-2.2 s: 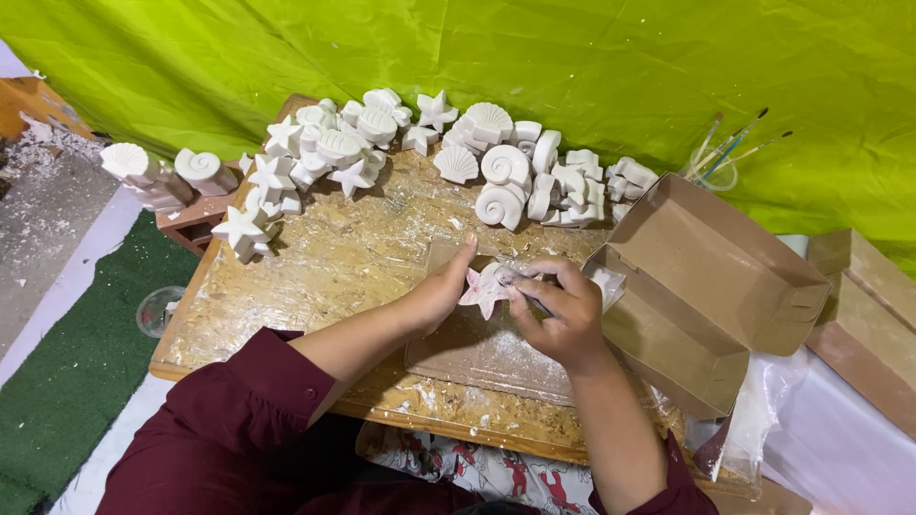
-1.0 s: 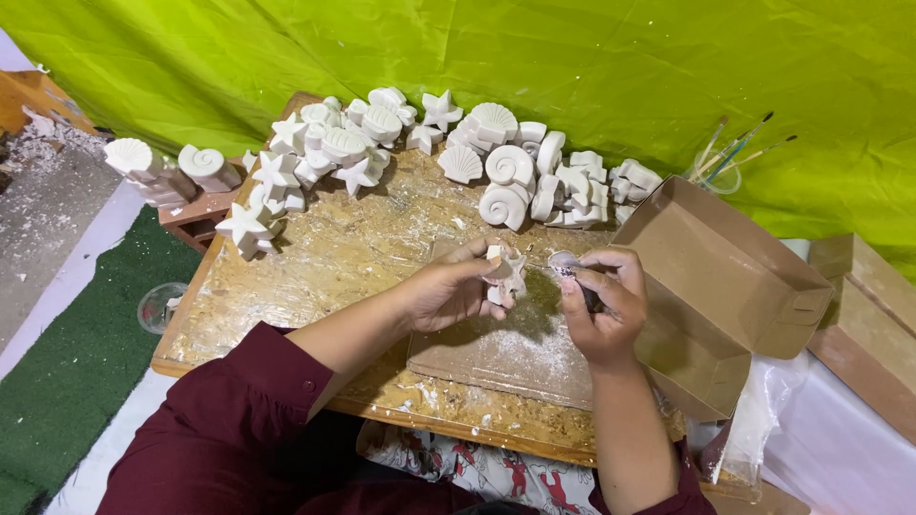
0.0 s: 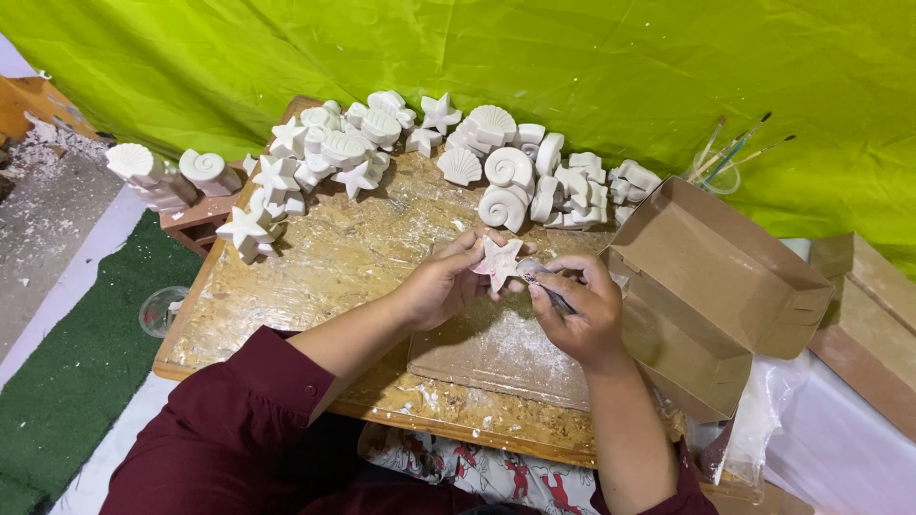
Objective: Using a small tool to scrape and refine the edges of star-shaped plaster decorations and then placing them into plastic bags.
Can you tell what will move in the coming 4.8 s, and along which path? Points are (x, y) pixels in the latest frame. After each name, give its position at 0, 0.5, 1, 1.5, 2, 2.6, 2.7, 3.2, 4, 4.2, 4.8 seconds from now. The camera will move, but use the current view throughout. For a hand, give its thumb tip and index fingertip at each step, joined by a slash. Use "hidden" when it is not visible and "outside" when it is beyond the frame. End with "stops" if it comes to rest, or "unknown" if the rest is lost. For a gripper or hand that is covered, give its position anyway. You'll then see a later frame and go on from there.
small dark-handled scraping tool: (548, 289) (521, 290) (522, 288) (527, 284) (528, 283) (540, 282) stops
left hand: (479, 243)/(499, 242) (481, 243)/(498, 242) (481, 244)/(503, 243) (478, 252)/(499, 237) (479, 242)/(501, 240) (489, 248)/(506, 242) (491, 255)/(502, 248) (508, 275)/(511, 228) (507, 287)/(498, 240) (509, 301)/(500, 254) (509, 302)/(501, 253)
right hand: (532, 284)/(533, 280) (512, 286)/(514, 284) (515, 284)/(514, 280) (512, 281)/(515, 277) (515, 279)/(518, 274) (528, 275)/(528, 271) (533, 268)/(536, 266) (532, 273)/(534, 271) (532, 273)/(535, 275) stops

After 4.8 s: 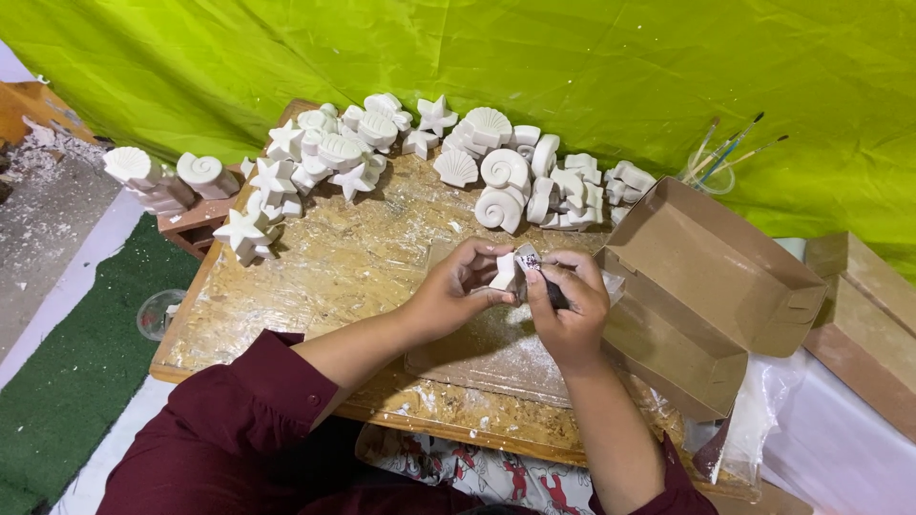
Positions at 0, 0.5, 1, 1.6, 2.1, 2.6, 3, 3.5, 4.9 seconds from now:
small dark-handled scraping tool: (542, 279) (540, 280) (542, 278) (540, 280) (540, 281) (536, 284) (538, 281) (535, 292) (536, 297)
left hand: (506, 303)/(497, 254) (509, 291)/(500, 241) (503, 300)/(502, 254) (507, 295)/(501, 248) (500, 303)/(492, 257) (499, 292)/(495, 245) (496, 301)/(484, 255) (501, 283)/(504, 239) (500, 295)/(506, 251)
right hand: (532, 273)/(536, 278) (528, 273)/(532, 276) (530, 272)/(535, 275) (530, 276)/(533, 280) (527, 277)/(532, 278) (524, 279)/(527, 282) (527, 276)/(530, 278) (520, 288)/(528, 288) (523, 293)/(531, 295)

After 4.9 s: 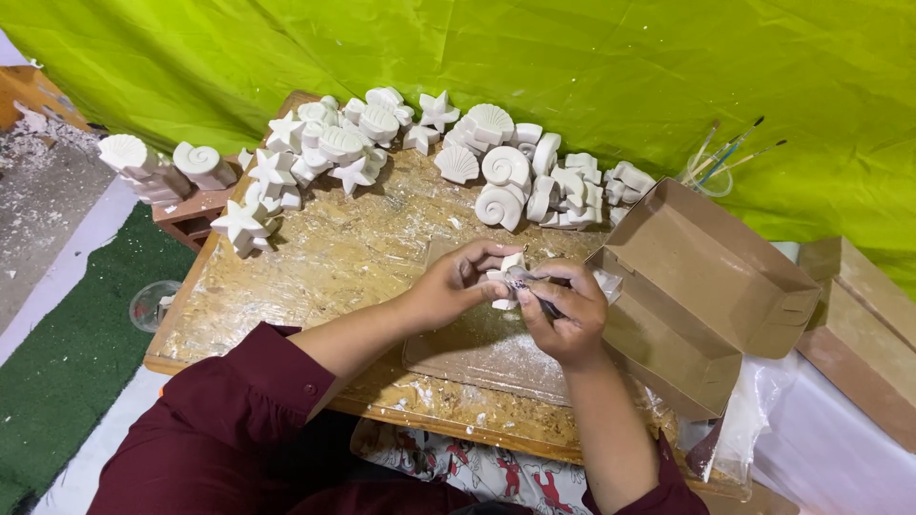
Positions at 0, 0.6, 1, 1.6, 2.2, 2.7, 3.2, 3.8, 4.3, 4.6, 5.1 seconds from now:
white plaster star: (507, 279) (504, 274) (502, 271) (501, 264) (498, 257) (492, 258) (491, 266) (494, 261) (498, 267) stops
small dark-handled scraping tool: (535, 295) (537, 293) (537, 291) (539, 287) (559, 275) (537, 282) (529, 279) (524, 280) (525, 283) stops
left hand: (500, 292)/(506, 248) (498, 286)/(506, 238) (498, 289)/(500, 243) (495, 277)/(500, 232) (486, 277)/(482, 228) (490, 279)/(490, 234) (511, 309)/(505, 235) (478, 246)/(499, 232) (486, 255)/(501, 250) (491, 253)/(507, 252) (502, 257)/(520, 247)
right hand: (522, 290)/(530, 292) (523, 291)/(530, 292) (526, 289)/(533, 291) (533, 283)/(533, 285) (552, 272)/(556, 276) (524, 279)/(528, 278) (517, 273)/(520, 271) (511, 273)/(512, 269) (513, 278)/(516, 275) (513, 278)/(516, 276) (516, 284)/(521, 285)

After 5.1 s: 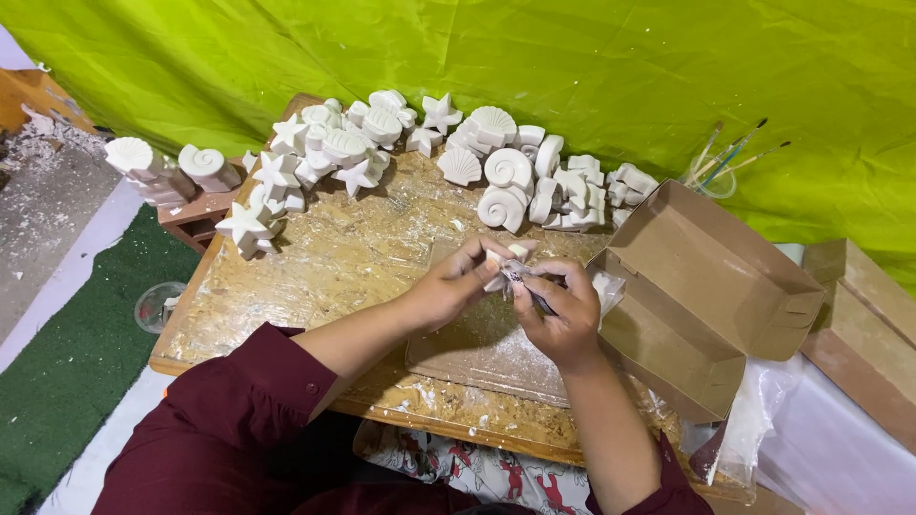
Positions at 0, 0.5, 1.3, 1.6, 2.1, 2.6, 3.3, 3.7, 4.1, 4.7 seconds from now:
left hand: (504, 257)/(522, 248) (502, 258)/(518, 247) (493, 265)/(506, 257) (505, 277)/(513, 267) (499, 262)/(514, 254) (502, 267)/(523, 244) (488, 253)/(497, 237) (495, 258)/(493, 212) (500, 280)/(503, 231) (504, 287)/(502, 241)

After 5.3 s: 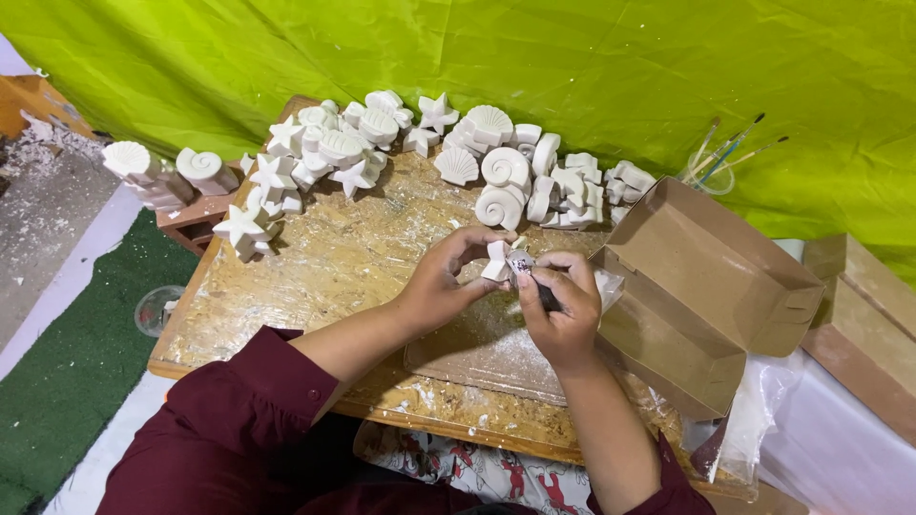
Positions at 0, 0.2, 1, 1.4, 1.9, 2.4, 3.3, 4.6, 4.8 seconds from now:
white plaster star: (498, 262) (502, 271) (501, 269) (497, 265) (497, 265) (497, 263) (500, 270) (511, 290) (507, 275)
small dark-handled scraping tool: (535, 279) (538, 277) (537, 280) (535, 281) (535, 280) (535, 282) (540, 281) (549, 276) (562, 272)
left hand: (503, 280)/(497, 238) (500, 288)/(504, 246) (502, 282)/(510, 241) (498, 276)/(508, 236) (498, 277)/(511, 238) (496, 276)/(507, 238) (499, 285)/(514, 244) (506, 302)/(515, 258) (497, 257)/(524, 243)
right hand: (522, 275)/(525, 278) (528, 274)/(532, 278) (527, 276)/(529, 280) (523, 280)/(528, 282) (522, 279)/(527, 282) (522, 279)/(527, 282) (527, 278)/(533, 281) (538, 272)/(540, 275) (552, 267)/(551, 270)

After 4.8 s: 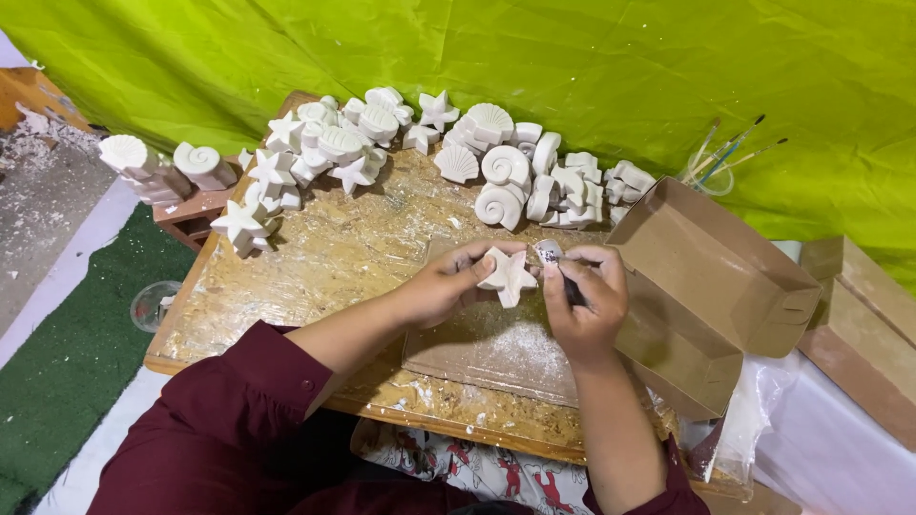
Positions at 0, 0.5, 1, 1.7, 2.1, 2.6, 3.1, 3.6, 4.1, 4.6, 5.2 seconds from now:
white plaster star: (507, 275) (503, 270) (503, 268) (505, 269) (504, 269) (503, 265) (497, 268) (495, 270) (483, 269) (490, 253) (496, 255)
small dark-handled scraping tool: (561, 272) (538, 278) (539, 277) (542, 277) (541, 277) (530, 285) (538, 280) (558, 269) (555, 270) (546, 290) (512, 277)
left hand: (496, 257)/(523, 243) (493, 256)/(510, 236) (496, 250)/(515, 232) (493, 251)/(513, 235) (490, 252)/(508, 234) (492, 256)/(510, 236) (487, 246)/(509, 238) (484, 244)/(510, 240) (482, 250)/(513, 226) (487, 244)/(497, 210) (480, 242)/(500, 237)
right hand: (551, 267)/(550, 270) (526, 275)/(529, 275) (533, 273)/(531, 273) (530, 272)/(531, 270) (526, 273)/(526, 273) (520, 283)/(520, 279) (525, 277)/(529, 275) (547, 265)/(547, 266) (545, 269)/(545, 273) (546, 271)/(541, 276) (494, 285)/(492, 278)

